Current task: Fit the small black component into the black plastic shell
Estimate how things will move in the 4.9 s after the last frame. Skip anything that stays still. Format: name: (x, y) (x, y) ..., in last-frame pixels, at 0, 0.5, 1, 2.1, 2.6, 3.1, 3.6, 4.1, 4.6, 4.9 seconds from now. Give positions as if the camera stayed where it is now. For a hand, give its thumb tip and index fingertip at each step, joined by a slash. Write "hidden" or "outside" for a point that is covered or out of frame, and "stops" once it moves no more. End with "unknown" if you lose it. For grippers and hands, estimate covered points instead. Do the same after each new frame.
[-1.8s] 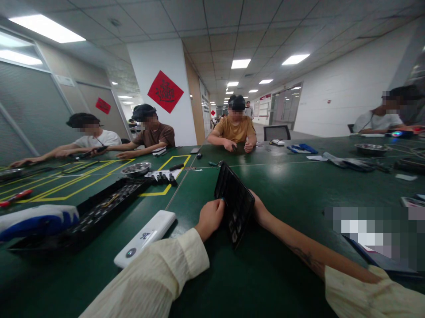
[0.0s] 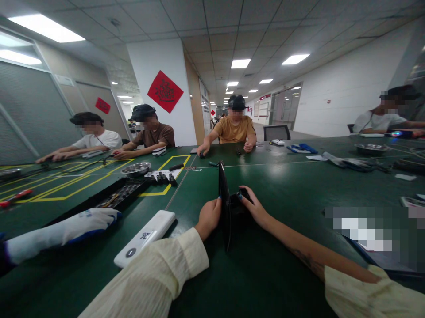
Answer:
black plastic shell: (224, 206) (225, 206) (225, 206) (220, 203) (217, 205) (215, 218) (215, 211) (218, 209) (229, 204) (237, 201)
small black component: (238, 201) (238, 202) (239, 201) (237, 194) (230, 193) (215, 195) (220, 194) (222, 194) (231, 189) (238, 187)
right hand: (241, 197)/(239, 188) (242, 195)/(240, 188) (242, 196)/(239, 188) (239, 191)/(241, 180) (230, 188)/(232, 178) (210, 200)/(212, 185) (207, 231)/(203, 221) (204, 244)/(191, 237) (207, 232)/(203, 223) (212, 223)/(211, 215)

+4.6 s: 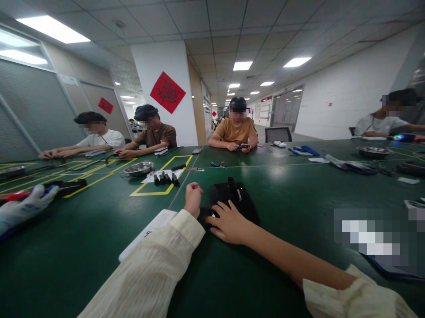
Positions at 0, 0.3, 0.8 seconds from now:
black plastic shell: (232, 204) (241, 201) (257, 197)
small black component: (235, 189) (241, 187) (256, 184)
left hand: (202, 192)/(198, 186) (204, 195)/(201, 188) (210, 197)/(207, 190)
right hand: (211, 231)/(206, 222) (216, 223)/(215, 215) (234, 211)/(233, 201)

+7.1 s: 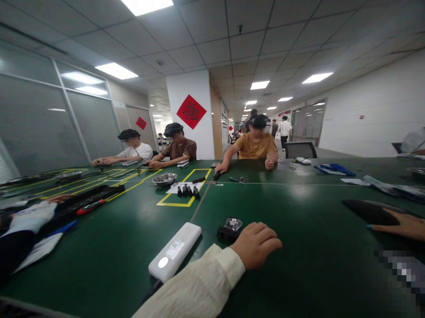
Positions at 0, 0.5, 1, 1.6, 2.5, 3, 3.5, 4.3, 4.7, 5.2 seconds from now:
black plastic shell: hidden (369, 211) (361, 195) (287, 217) (274, 225) (274, 225) (274, 225) (273, 228) (277, 229) (277, 229)
small black component: (230, 230) (230, 230) (230, 230) (230, 230) (230, 230) (230, 230) (230, 230) (238, 223) (235, 222) (246, 202)
left hand: (271, 245)/(278, 245) (269, 245)/(279, 243) (270, 249)/(280, 244) (267, 248)/(278, 244) (271, 252)/(279, 247) (271, 251)/(280, 246) (273, 249)/(281, 244) (237, 218)/(235, 215) (239, 224)/(231, 218) (247, 209)/(242, 193)

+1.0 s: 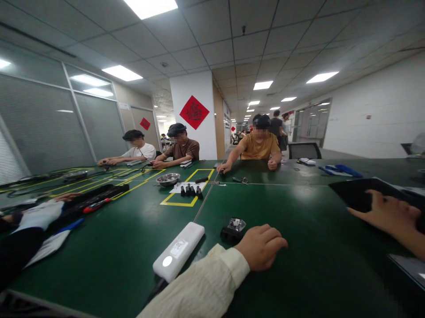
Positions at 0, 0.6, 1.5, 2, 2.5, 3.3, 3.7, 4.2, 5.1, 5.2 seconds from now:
black plastic shell: (369, 196) (291, 217) (278, 225) (278, 225) (278, 225) (277, 229) stops
small black component: (234, 231) (234, 231) (234, 231) (234, 231) (234, 231) (241, 223) (238, 222) (250, 202) (273, 215) (287, 209)
left hand: (274, 249)/(285, 245) (272, 248)/(282, 245) (276, 252)/(283, 248) (276, 252)/(284, 247) (277, 250)/(286, 245) (240, 218)/(238, 215) (243, 224)/(234, 218) (251, 208)/(246, 192) (268, 228)/(261, 209) (264, 223)/(259, 208)
right hand: (346, 204)/(369, 193) (267, 219)/(276, 201) unknown

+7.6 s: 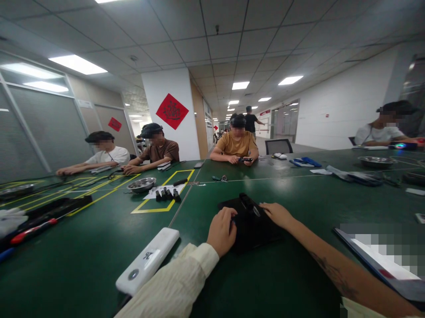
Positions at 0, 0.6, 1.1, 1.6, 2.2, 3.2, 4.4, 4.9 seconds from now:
black plastic shell: (250, 224) (241, 226) (243, 225) (247, 223) (249, 211) (236, 222) (234, 223) (227, 224)
small black component: (249, 208) (245, 201) (242, 200) (246, 198) (265, 211) (252, 219) (249, 225) (244, 226)
left hand: (232, 224)/(237, 217) (234, 221)/(243, 218) (233, 218)/(239, 223) (226, 212)/(230, 210) (222, 210)/(226, 215) (230, 215)/(232, 222) (231, 217)/(235, 222) unknown
right hand: (264, 209)/(257, 207) (245, 224)/(231, 217) (246, 221)/(234, 206) (246, 202)/(239, 197) (263, 207)/(263, 200) (259, 207)/(259, 199) (255, 212)/(249, 206) (251, 214)/(248, 215)

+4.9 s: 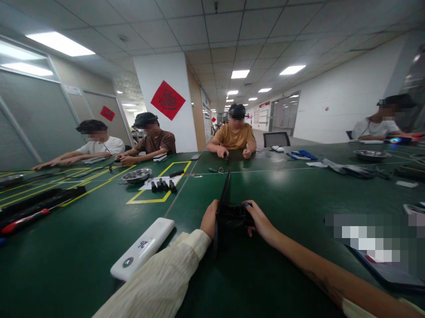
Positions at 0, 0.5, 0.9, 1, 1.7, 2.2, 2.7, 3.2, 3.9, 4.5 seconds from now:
black plastic shell: (221, 215) (223, 216) (225, 216) (225, 215) (227, 213) (227, 214) (226, 215) (223, 214) (225, 213) (230, 214)
small black component: (238, 216) (239, 218) (241, 218) (241, 218) (242, 216) (243, 216) (242, 216) (240, 214) (242, 211) (247, 211)

